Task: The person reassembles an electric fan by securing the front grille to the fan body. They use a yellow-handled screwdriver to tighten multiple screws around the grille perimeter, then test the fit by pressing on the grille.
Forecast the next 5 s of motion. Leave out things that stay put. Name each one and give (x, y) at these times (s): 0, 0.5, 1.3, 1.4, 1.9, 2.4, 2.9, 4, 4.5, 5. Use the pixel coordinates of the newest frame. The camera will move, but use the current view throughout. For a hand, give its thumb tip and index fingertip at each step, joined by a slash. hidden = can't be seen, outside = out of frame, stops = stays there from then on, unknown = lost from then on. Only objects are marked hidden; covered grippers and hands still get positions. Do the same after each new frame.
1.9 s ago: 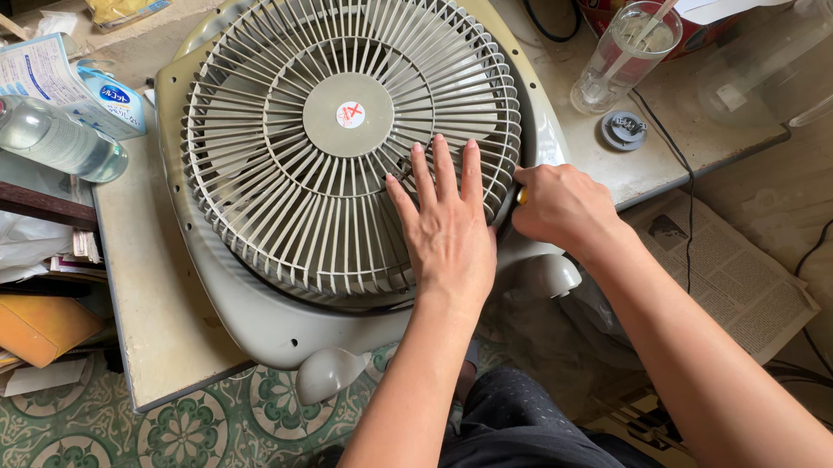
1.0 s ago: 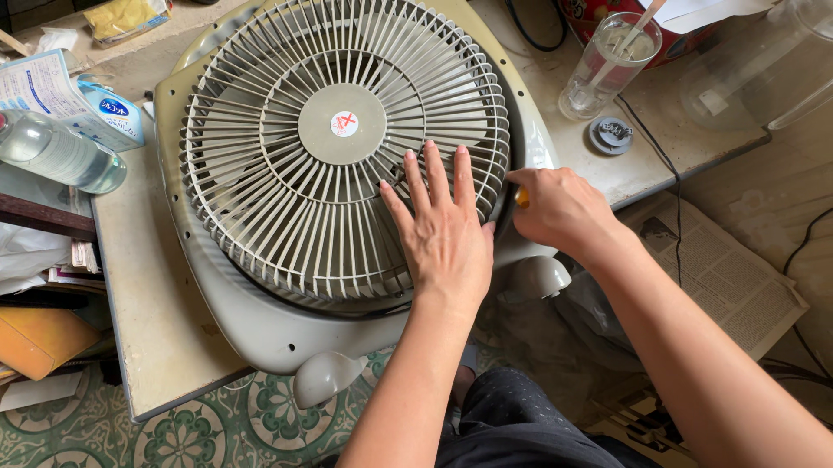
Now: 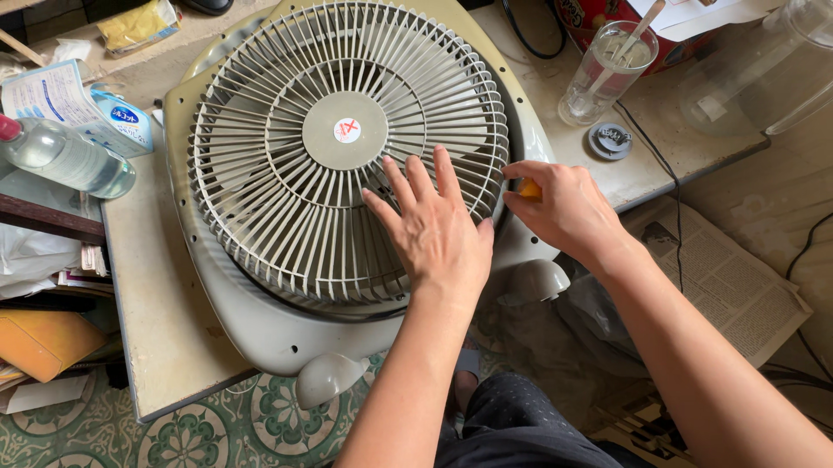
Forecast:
yellow-handled screwdriver: (528, 190) (547, 172) (591, 154) (601, 151) (638, 146) (664, 141) (688, 130) (659, 121) (652, 121) (650, 121)
left hand: (486, 224)/(433, 149) (501, 210)/(452, 144) (550, 197)/(519, 128) (556, 193)/(526, 125) (595, 181)/(569, 117) (631, 168)/(603, 107) (646, 142)/(620, 89) (650, 125)/(620, 88) (647, 125)/(616, 90) (643, 130)/(610, 95)
right hand: (507, 195)/(506, 169) (518, 161)/(535, 170) (564, 141)/(573, 145) (579, 140)/(583, 144) (611, 132)/(621, 131) (636, 128)/(645, 128) (662, 118)/(669, 120) (642, 120)/(648, 113) (637, 123)/(642, 119) (633, 120)/(641, 115)

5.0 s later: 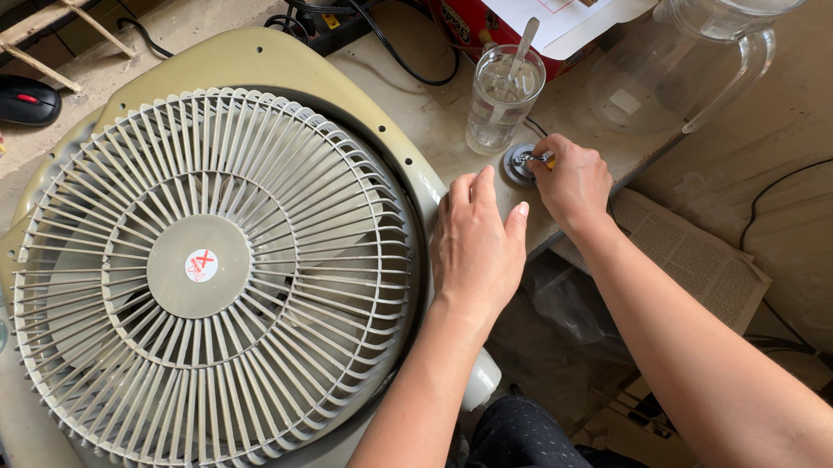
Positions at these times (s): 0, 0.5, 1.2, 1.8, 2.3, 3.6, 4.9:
yellow-handled screwdriver: (549, 161) (546, 158) (556, 157) (551, 192) (539, 209) (499, 256) (412, 350)
small metal screw: hidden hidden hidden (506, 178) (488, 204) (436, 263) (356, 335)
left hand: (523, 207)/(484, 168) (520, 210)/(480, 172) (521, 212)/(482, 176) (500, 216)/(482, 180) (489, 223)/(476, 185) (444, 270)/(437, 257) (350, 340)/(378, 327)
right hand: (531, 163)/(540, 155) (529, 161)/(537, 152) (536, 155)/(541, 149) (512, 181)/(521, 177) (494, 204)/(506, 194) (445, 258)/(459, 250) (361, 355)/(366, 340)

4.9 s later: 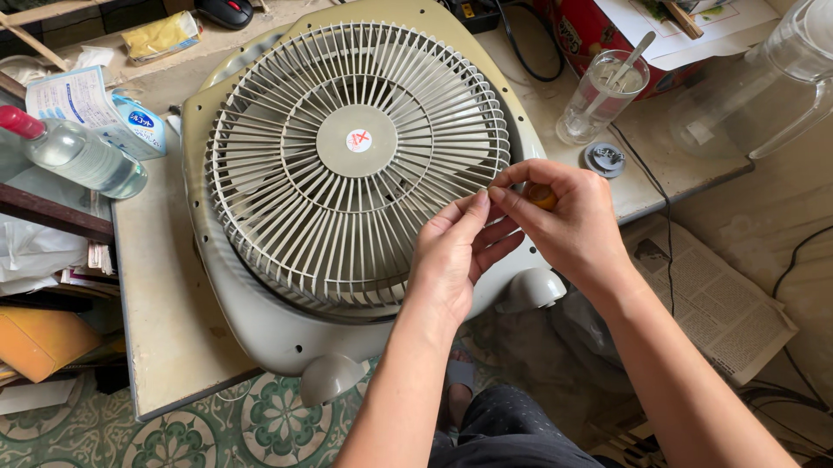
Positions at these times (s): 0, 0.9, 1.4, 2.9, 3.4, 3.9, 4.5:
yellow-handled screwdriver: (539, 196) (487, 201) (440, 221) (336, 301) (316, 326) (308, 332) (296, 334)
small metal screw: (488, 189) (432, 190) (382, 208) (287, 280) (269, 297) (263, 301) (253, 301)
left hand: (480, 194)/(497, 196) (421, 192)/(437, 195) (377, 213)/(394, 208) (290, 277)/(307, 269) (276, 295)/(287, 290) (266, 299)/(280, 291) (257, 300)/(272, 293)
right hand: (497, 194)/(500, 188) (440, 200)/(440, 190) (393, 223)/(389, 203) (295, 314)/(284, 281) (280, 341)/(264, 298) (293, 348)/(262, 300) (284, 347)/(248, 299)

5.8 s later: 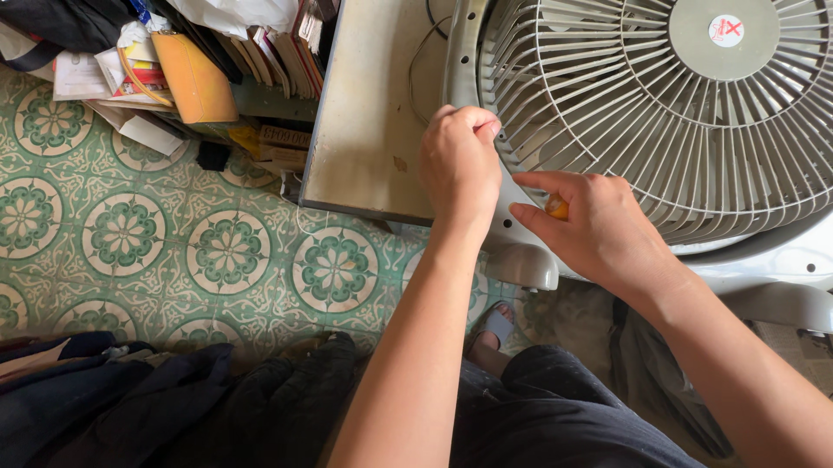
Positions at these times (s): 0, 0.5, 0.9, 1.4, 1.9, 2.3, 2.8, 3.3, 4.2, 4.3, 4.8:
left hand: (490, 122)/(490, 124) (486, 122)/(490, 125) (469, 115)/(479, 115) (470, 110)/(477, 108) (475, 107)/(480, 108) (474, 106)/(478, 107) (472, 111)/(476, 108) (475, 112)/(479, 112) (479, 117)/(482, 116) (472, 119)/(480, 112) (467, 106)/(470, 100)
right hand: (517, 213)/(523, 180) (520, 211)/(524, 179) (520, 203)/(523, 171) (528, 203)/(529, 175) (528, 198)/(530, 172) (535, 209)/(538, 185) (525, 199)/(527, 171) (520, 192)/(523, 163) (526, 198)/(528, 170) (525, 197)/(527, 169) (523, 194)/(524, 165)

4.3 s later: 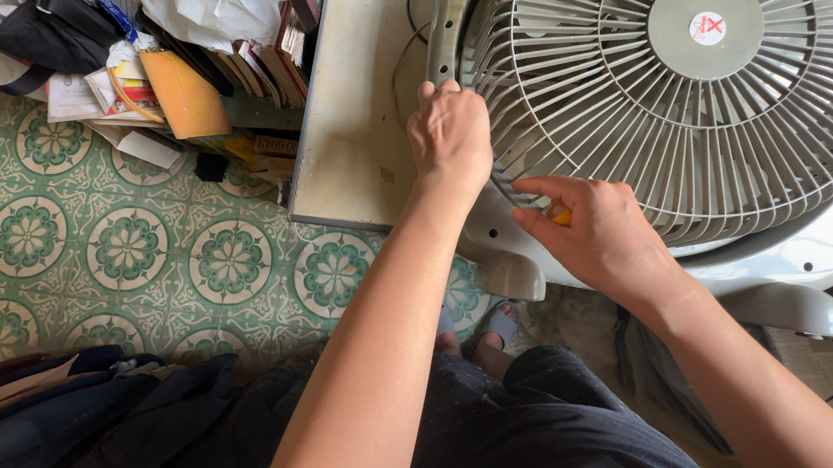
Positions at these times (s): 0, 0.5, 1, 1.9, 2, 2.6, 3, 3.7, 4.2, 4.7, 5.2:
yellow-handled screwdriver: (558, 213) (560, 213) (558, 215) (556, 215) (556, 216) (561, 191) (543, 165) (569, 210) (563, 219) (576, 217) (554, 200)
small metal screw: hidden hidden hidden hidden hidden (486, 150) (489, 165) (502, 170) (500, 177) (508, 170) (504, 162)
left hand: (463, 131)/(471, 124) (458, 117)/(461, 110) (451, 121)/(455, 113) (462, 137)/(458, 123) (462, 137)/(458, 123) (470, 144)/(471, 142) (482, 173)/(475, 167) (492, 174)/(498, 174) (493, 185)/(503, 192) (499, 173)/(506, 176) (499, 159)/(505, 166)
right hand: (518, 215)/(519, 185) (515, 213)/(515, 181) (515, 217)/(515, 186) (515, 217)/(517, 186) (515, 219)/(515, 188) (515, 190)/(517, 159) (496, 157)/(505, 132) (512, 165)/(513, 178) (505, 176)/(505, 184) (520, 174)/(516, 176) (515, 176)/(517, 157)

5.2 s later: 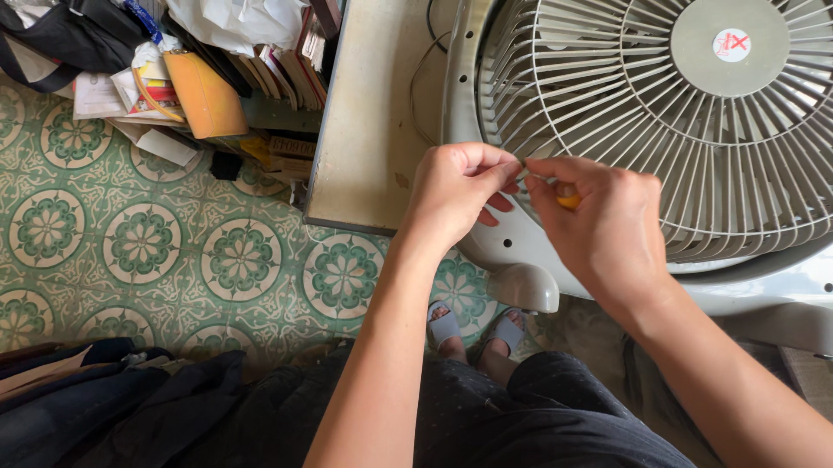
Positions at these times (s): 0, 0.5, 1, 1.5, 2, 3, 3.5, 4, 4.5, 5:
yellow-handled screwdriver: (569, 203) (559, 211) (555, 213) (554, 220) (558, 215) (631, 179) (632, 180) (637, 181) stops
small metal screw: (522, 164) (513, 159) (509, 157) (502, 150) hidden hidden hidden hidden hidden hidden
left hand: (517, 162)/(521, 169) (509, 159)/(514, 164) (504, 157)/(510, 161) (491, 144)/(491, 146) (469, 134)/(474, 134) (480, 133)/(480, 130) (484, 130)/(482, 133) (486, 131)/(482, 133) (480, 127)/(483, 138) (475, 131)/(473, 145)
right hand: (532, 178)/(535, 159) (530, 203)/(525, 157) (521, 204)/(519, 156) (519, 209)/(515, 177) (522, 208)/(516, 182) (583, 171)/(595, 151) (585, 168)/(594, 154) (591, 170)/(598, 153) stops

